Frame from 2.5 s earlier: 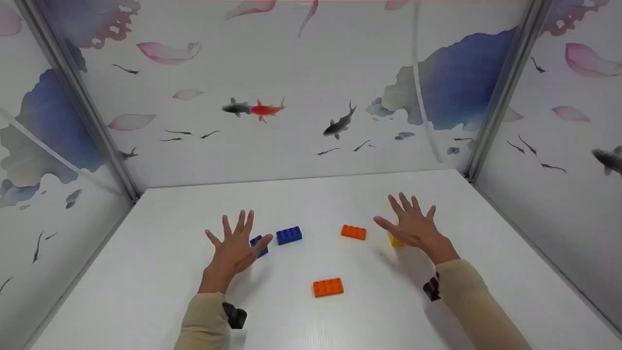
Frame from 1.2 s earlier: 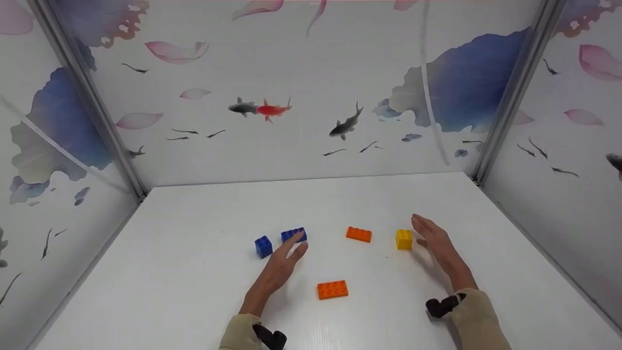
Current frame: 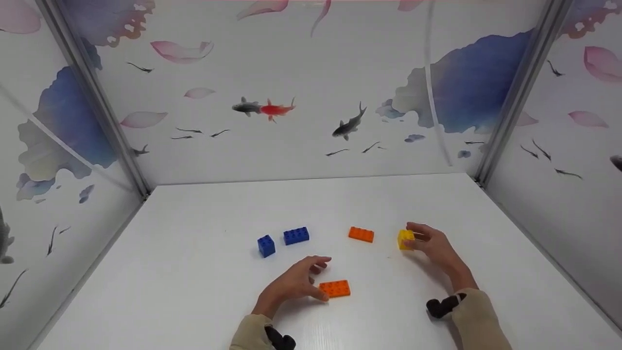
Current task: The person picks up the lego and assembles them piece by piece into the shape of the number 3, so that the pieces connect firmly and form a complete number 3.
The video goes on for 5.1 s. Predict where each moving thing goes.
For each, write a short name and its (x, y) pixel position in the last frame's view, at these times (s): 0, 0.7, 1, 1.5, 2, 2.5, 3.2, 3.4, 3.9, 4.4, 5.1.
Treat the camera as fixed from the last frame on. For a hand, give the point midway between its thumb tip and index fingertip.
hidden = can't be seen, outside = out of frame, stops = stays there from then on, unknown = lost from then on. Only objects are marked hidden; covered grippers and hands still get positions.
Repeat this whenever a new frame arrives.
yellow square lego brick: (405, 239) (401, 233) (393, 228) (380, 227) (366, 239) (353, 254) (345, 271) stops
right hand: (409, 232) (404, 226) (396, 223) (382, 221) (369, 235) (357, 250) (347, 267) (347, 269) (347, 273) stops

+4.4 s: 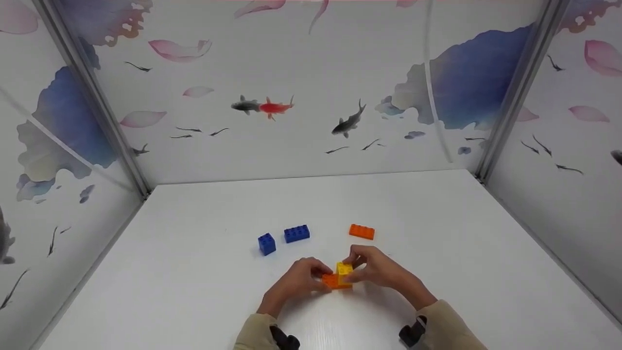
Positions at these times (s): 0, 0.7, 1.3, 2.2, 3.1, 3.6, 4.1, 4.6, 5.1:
left hand: (336, 282) (337, 281) (336, 282) (322, 255) (299, 229) (297, 229) (295, 231) (299, 229) (306, 228)

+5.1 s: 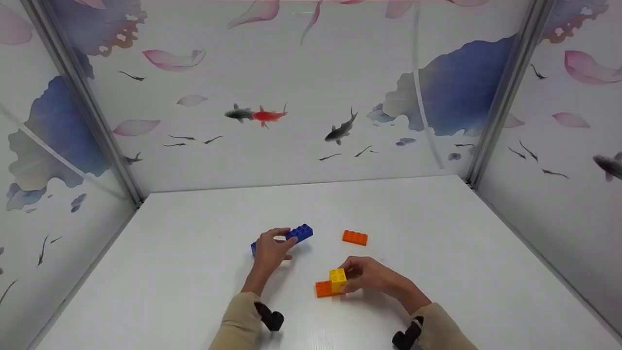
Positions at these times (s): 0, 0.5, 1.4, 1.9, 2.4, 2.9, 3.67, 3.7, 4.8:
long blue lego brick: (298, 234) (308, 242) (325, 261) (329, 268) (331, 271) stops
left hand: (299, 234) (308, 242) (323, 261) (328, 267) (331, 270) stops

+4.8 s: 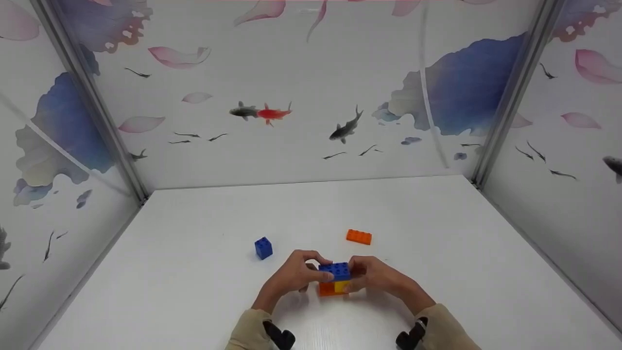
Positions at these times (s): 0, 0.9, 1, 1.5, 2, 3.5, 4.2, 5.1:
blue square lego brick: (263, 248) (263, 248) (263, 248) (263, 248) (263, 248) (263, 248) (266, 248) (285, 232)
left hand: (338, 270) (338, 270) (339, 271) (338, 266) (339, 267) (269, 238) (272, 243) (288, 227)

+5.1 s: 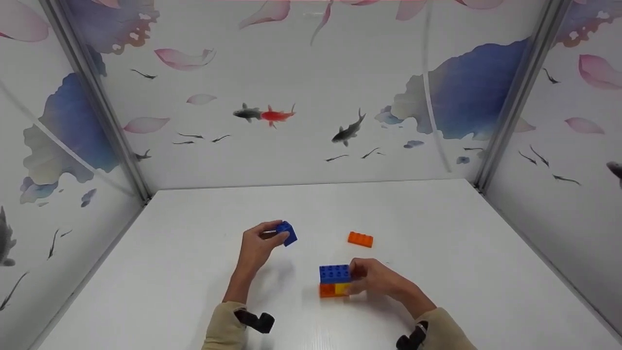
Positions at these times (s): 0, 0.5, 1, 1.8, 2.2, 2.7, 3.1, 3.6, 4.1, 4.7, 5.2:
blue square lego brick: (287, 233) (307, 236) (325, 244) (341, 260) stops
left hand: (290, 228) (309, 229) (328, 238) (345, 253) (346, 256) (347, 257) stops

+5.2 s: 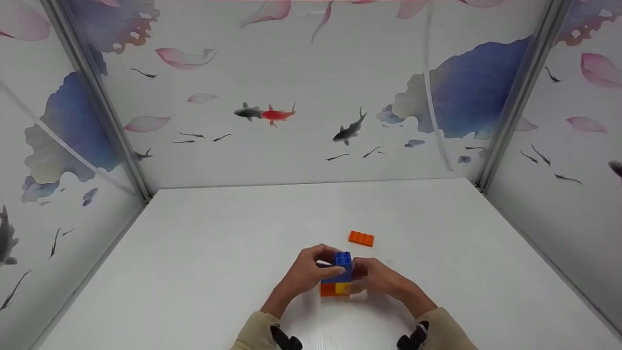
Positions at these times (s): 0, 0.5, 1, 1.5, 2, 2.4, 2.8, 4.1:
left hand: (347, 261) (339, 265) (332, 269) (332, 271) (331, 273) (331, 274) (331, 275) (334, 270)
right hand: (346, 278) (348, 278) (349, 279) (349, 277) (346, 259) (347, 262) (347, 261) (370, 235)

